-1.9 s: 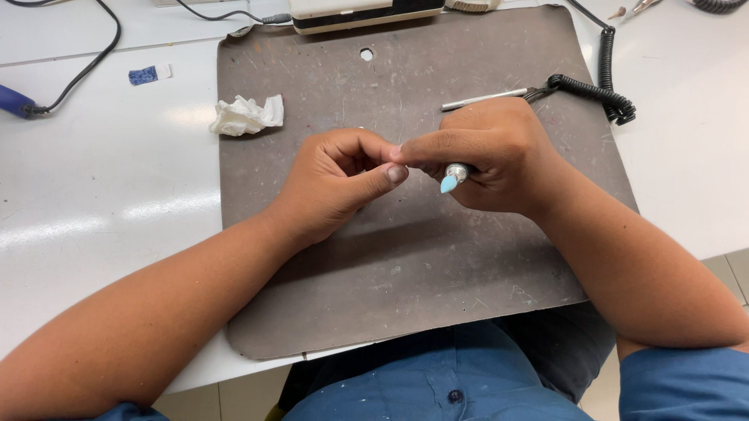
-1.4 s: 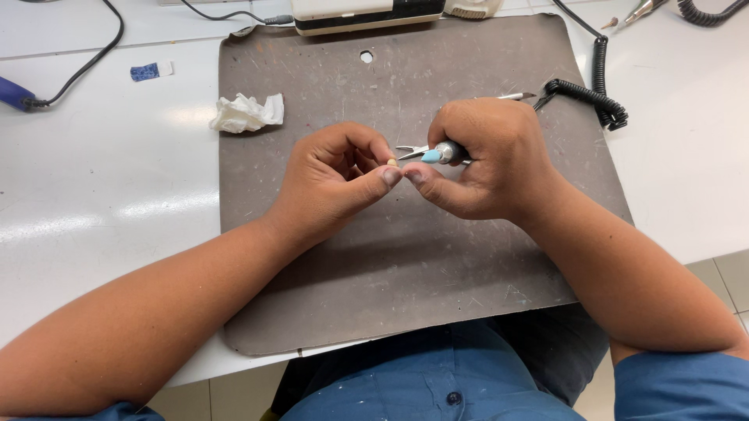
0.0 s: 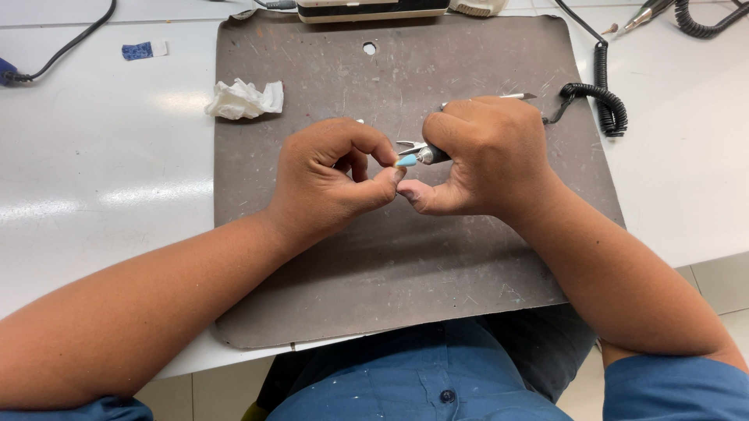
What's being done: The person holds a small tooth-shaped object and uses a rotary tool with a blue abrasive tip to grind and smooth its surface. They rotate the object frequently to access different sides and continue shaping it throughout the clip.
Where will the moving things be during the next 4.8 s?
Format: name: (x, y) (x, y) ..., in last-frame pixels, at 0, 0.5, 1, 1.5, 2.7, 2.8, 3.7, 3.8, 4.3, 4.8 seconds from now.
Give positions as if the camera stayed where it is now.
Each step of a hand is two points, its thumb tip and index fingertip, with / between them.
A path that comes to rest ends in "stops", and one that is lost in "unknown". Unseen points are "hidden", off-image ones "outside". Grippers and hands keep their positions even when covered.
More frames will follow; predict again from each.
right hand: (391, 184)/(450, 155) (393, 187)/(452, 159) (393, 188)/(456, 159) (393, 188)/(454, 159) (392, 184)/(463, 155) stops

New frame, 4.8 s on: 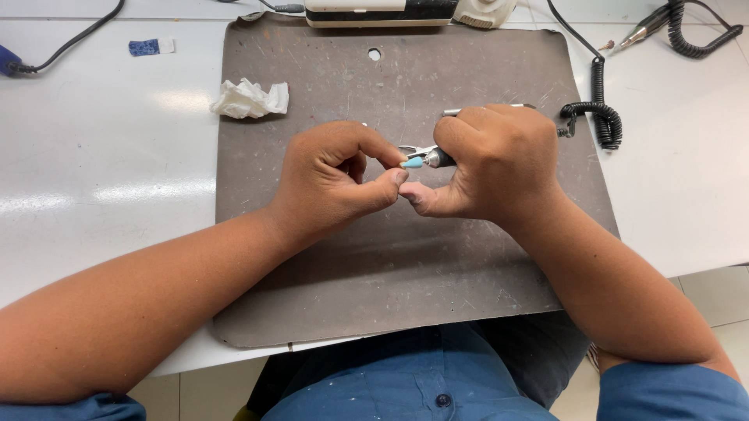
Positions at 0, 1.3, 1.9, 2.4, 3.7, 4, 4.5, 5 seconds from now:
left hand: (399, 178)/(393, 170) (399, 165)/(400, 162) (400, 161)/(399, 157) (401, 164)/(400, 159) (401, 161)/(401, 158) stops
right hand: (392, 187)/(465, 161) (403, 170)/(461, 156) (402, 165)/(453, 158) (397, 174)/(452, 159) (396, 172)/(449, 163) stops

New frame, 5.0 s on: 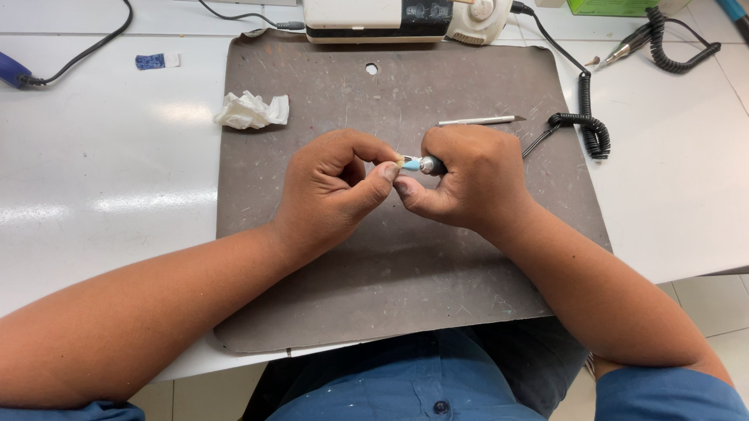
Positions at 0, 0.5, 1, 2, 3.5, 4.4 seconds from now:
small beige tooth-shaped piece: (399, 164) (400, 163) (402, 168) (409, 224) (402, 217) (406, 233)
rotary tool with blue abrasive tip: (433, 166) (433, 168) (451, 162) (467, 236) (462, 240) (474, 223)
left hand: (392, 170)/(391, 169) (392, 170)/(390, 168) (388, 167)/(393, 172) (391, 223)/(400, 221) (396, 229)/(401, 222) (401, 246)/(399, 238)
right hand: (392, 182)/(441, 174) (396, 182)/(441, 174) (399, 183)/(436, 161) (409, 234)/(417, 209) (407, 225)/(410, 205) (415, 222)/(427, 192)

